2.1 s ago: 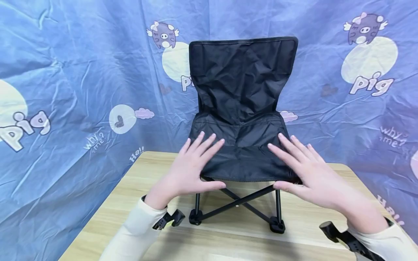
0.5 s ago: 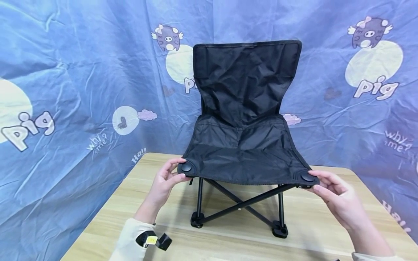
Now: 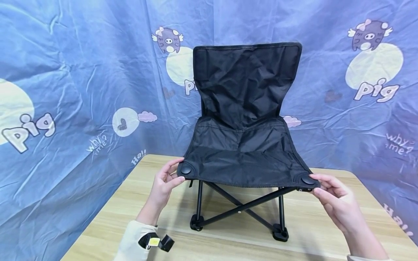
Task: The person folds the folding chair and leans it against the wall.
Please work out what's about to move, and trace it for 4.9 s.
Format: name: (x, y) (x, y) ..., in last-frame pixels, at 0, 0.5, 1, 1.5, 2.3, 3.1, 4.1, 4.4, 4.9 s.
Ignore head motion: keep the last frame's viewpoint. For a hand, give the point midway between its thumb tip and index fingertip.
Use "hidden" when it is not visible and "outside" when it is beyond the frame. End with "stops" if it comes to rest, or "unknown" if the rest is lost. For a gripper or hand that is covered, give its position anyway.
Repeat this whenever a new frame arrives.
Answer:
left hand: (186, 170) (186, 171) (186, 170) (187, 169) (189, 166) (193, 160) (198, 154) (199, 153) (202, 150)
right hand: (319, 184) (321, 184) (320, 185) (320, 183) (319, 179) (319, 173) (318, 167) (317, 165) (316, 161)

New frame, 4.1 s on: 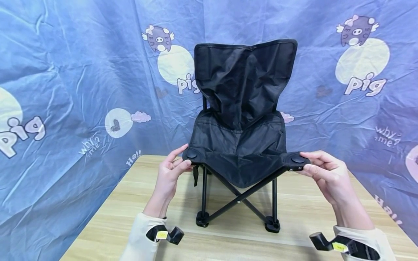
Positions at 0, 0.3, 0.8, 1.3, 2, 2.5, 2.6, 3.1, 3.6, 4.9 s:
left hand: (192, 153) (193, 152) (196, 149) (199, 146) (204, 143) (207, 143) (207, 142) (210, 141) (215, 141) (226, 141)
right hand: (310, 162) (309, 160) (308, 156) (307, 154) (303, 150) (301, 149) (301, 149) (301, 148) (293, 147) (283, 146)

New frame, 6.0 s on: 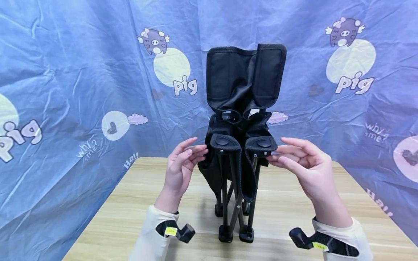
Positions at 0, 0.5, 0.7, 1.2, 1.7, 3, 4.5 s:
left hand: (197, 146) (193, 165) (200, 178) (214, 198) (220, 206) (226, 232) (228, 232)
right hand: (286, 151) (286, 166) (279, 172) (265, 195) (260, 211) (256, 233) (254, 234)

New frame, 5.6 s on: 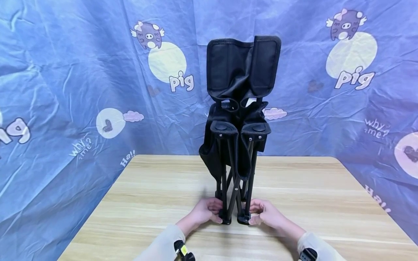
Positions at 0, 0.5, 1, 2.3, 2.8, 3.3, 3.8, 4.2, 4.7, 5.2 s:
black folding chair: (238, 129) (238, 126) (237, 123) (236, 119) (236, 117) (235, 115) (234, 113) (234, 112) stops
left hand: (226, 217) (227, 212) (226, 207) (227, 196) (227, 192) (226, 187) (226, 184) (226, 181) (225, 178) (225, 177)
right hand: (252, 219) (251, 214) (251, 209) (250, 198) (249, 194) (249, 189) (248, 186) (247, 183) (247, 179) (247, 177)

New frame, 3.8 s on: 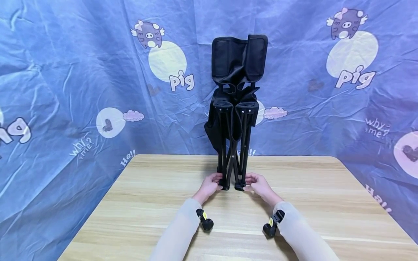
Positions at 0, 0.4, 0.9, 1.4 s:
right hand: (248, 185) (248, 182) (247, 179) (247, 177)

